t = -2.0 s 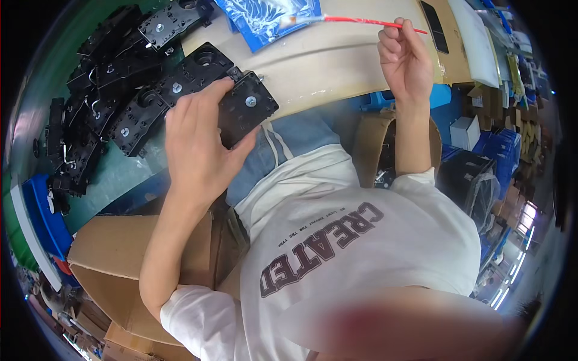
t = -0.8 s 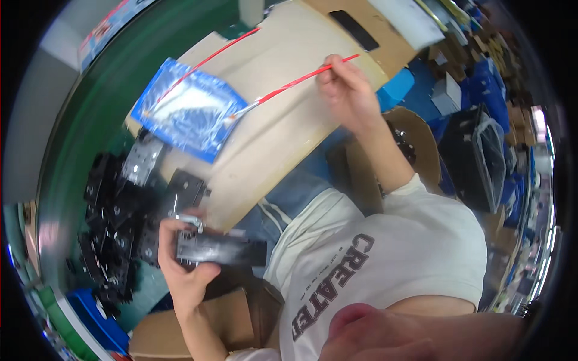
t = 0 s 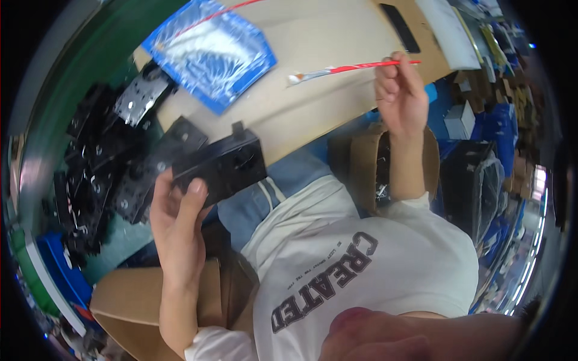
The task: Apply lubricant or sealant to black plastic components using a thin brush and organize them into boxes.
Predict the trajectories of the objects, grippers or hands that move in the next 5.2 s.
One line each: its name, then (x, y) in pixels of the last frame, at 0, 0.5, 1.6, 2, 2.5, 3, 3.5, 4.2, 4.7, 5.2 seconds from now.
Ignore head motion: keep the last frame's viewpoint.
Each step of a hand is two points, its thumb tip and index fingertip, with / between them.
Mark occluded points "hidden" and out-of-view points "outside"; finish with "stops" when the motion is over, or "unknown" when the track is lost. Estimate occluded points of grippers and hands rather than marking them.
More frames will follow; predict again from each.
thin red brush: (354, 68) (337, 105) (346, 128) (354, 155) (349, 181) (359, 150) (376, 63) (342, 54) (330, 52) (309, 43)
black plastic housing: (221, 169) (219, 168) (222, 168) (223, 165) (219, 165) (220, 166) (193, 172) (72, 182) (82, 204) (82, 204)
left hand: (189, 186)/(184, 169) (192, 185)/(193, 167) (195, 195)/(189, 164) (200, 195)/(191, 162) (200, 195)/(184, 162) (213, 201)/(188, 163) (184, 194)/(171, 159) (67, 198)/(75, 187) (81, 230)/(89, 221) (179, 318)/(180, 322)
right hand: (403, 60)/(393, 58) (400, 71)/(386, 74) (417, 109)/(399, 106) (401, 159)/(397, 148) (365, 196)/(378, 195) (371, 161)/(375, 157) (428, 57)/(413, 58) (389, 48)/(378, 46) (373, 48)/(360, 46) (361, 38)/(344, 36)

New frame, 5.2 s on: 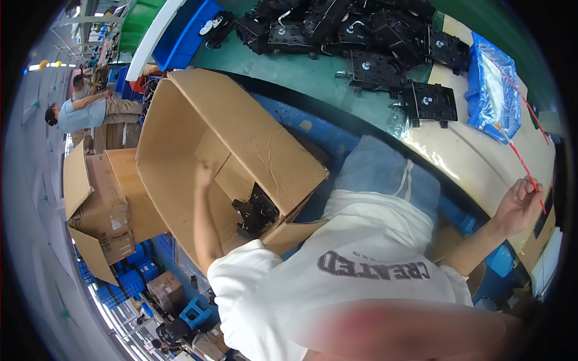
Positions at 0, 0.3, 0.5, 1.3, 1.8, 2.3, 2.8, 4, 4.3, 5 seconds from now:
thin red brush: (523, 163) (523, 162) (520, 159) (528, 165) (529, 173) (523, 139) (520, 142) (536, 190) (530, 180) (491, 167)
black plastic housing: hidden hidden hidden (139, 165) (379, 108) (388, 158) (415, 176) (411, 145) (412, 134) (410, 126)
left hand: (213, 160)/(207, 163) (258, 185)/(248, 178) (262, 187)/(254, 178) (128, 162)/(135, 147) (374, 83)/(374, 58) (399, 121)/(401, 135) (413, 183)/(420, 152) (405, 150)/(409, 122) (404, 146)/(409, 110) (399, 145)/(409, 102)
right hand: (537, 196)/(536, 185) (538, 193)/(535, 182) (535, 189)/(532, 177) (536, 204)/(538, 194) (532, 196)/(533, 180) (525, 148)/(517, 130) (526, 150)/(519, 135) (532, 176)/(529, 163) (533, 190)/(531, 177) (520, 192)/(512, 180)

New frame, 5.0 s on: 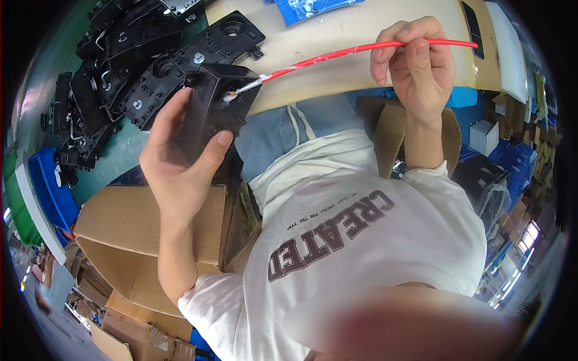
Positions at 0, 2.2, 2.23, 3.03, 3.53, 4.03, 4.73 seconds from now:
thin red brush: (350, 51) (365, 139) (368, 139) (387, 61) outside (392, 0) outside
black plastic housing: (217, 110) (215, 112) (216, 111) (216, 107) (171, 105) (65, 68) hidden
left hand: (224, 138)/(192, 91) (226, 134)/(198, 91) (226, 133)/(198, 90) (223, 130)/(199, 88) (157, 133)/(127, 99) (49, 75)/(51, 55) (36, 223)/(31, 212)
right hand: (423, 45)/(398, 38) (364, 142)/(358, 140) (363, 142)/(355, 139) (463, 70)/(439, 55) (438, 11)/(427, 2) (433, 19)/(422, 11) (441, 15)/(435, 10)

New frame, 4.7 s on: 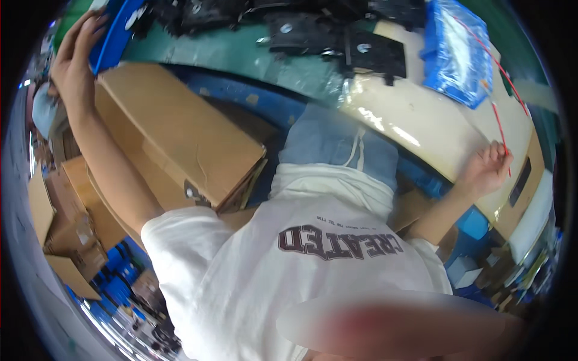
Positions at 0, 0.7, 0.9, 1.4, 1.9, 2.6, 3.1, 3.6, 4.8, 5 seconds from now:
thin red brush: (500, 131) (528, 103) (524, 104) (511, 120) (504, 125) (501, 138) (499, 124) (503, 115) (489, 133) (485, 130)
black plastic housing: hidden hidden hidden (182, 166) (61, 145) (206, 63) (210, 13) (247, 18) (314, 108) (330, 104)
left hand: (92, 25)/(96, 14) (202, 167)/(196, 168) (206, 167)/(201, 168) (185, 165)/(174, 157) (54, 164)/(42, 176) (174, 46)/(191, 13) (167, 31)/(192, 18) (219, 19)/(221, 4) (313, 95)/(333, 57) (335, 104)/(350, 61)
right hand: (508, 156)/(507, 150) (537, 151)/(533, 148) (535, 151)/(531, 147) (520, 155)/(518, 150) (511, 157)/(510, 151) (505, 161)/(504, 156) (505, 145)/(504, 141) (506, 136)/(505, 133) (503, 162)/(503, 157) (505, 165)/(503, 159)

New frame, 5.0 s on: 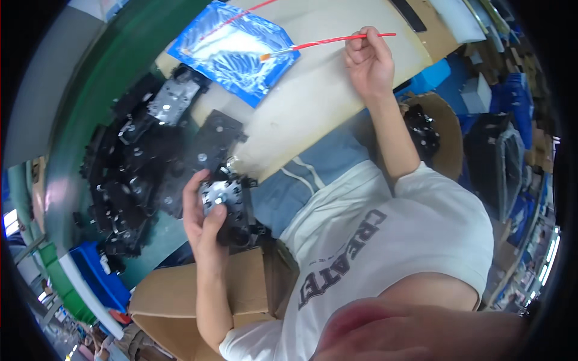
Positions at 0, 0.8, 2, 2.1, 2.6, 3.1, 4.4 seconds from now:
thin red brush: (327, 42) (349, 36) (310, 49) (312, 47) (323, 39) (330, 28) (278, 115)
black plastic housing: (228, 210) (230, 203) (272, 203) (271, 202) (258, 197) (235, 201) (183, 191)
left hand: (226, 212)/(206, 169) (238, 227)/(199, 170) (258, 207)/(244, 177) (257, 206)/(242, 177) (241, 201)/(225, 172) (215, 208)/(185, 175) (179, 203)/(142, 193)
right hand: (372, 31)/(365, 32) (396, 36)/(381, 38) (313, 52)/(314, 47) (314, 51)/(315, 47) (332, 29)/(326, 32) (367, 14)/(354, 18) (349, 73)/(324, 78)

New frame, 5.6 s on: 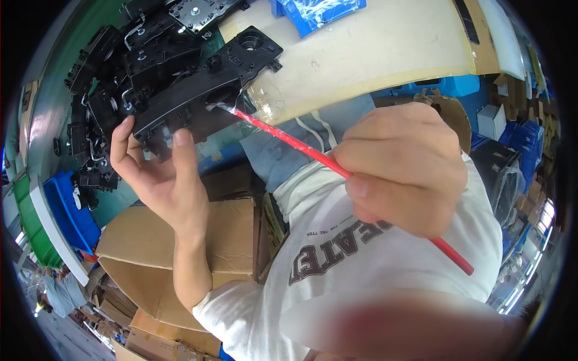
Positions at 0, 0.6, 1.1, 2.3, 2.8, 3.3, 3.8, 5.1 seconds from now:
thin red brush: (339, 170) (389, 107) (371, 17) (372, 19) (376, 17) (383, 12) (388, 15) (390, 14)
black plastic housing: (187, 108) (200, 112) (168, 122) (93, 168) (75, 164) (75, 164) (75, 164) hidden
left hand: (181, 132)/(131, 114) (189, 134)/(137, 116) (165, 133)/(119, 117) (79, 168)/(88, 166) (69, 190)/(71, 188) (169, 271)/(171, 276) (231, 242)/(220, 245) (141, 325)/(114, 340)
right hand: (345, 182)/(354, 186) (405, 124)/(401, 101) (450, 30)/(432, 24) (413, 29)/(402, 25) (418, 29)/(405, 24) (426, 30)/(413, 24) (427, 31)/(413, 25) (430, 33)/(420, 29)

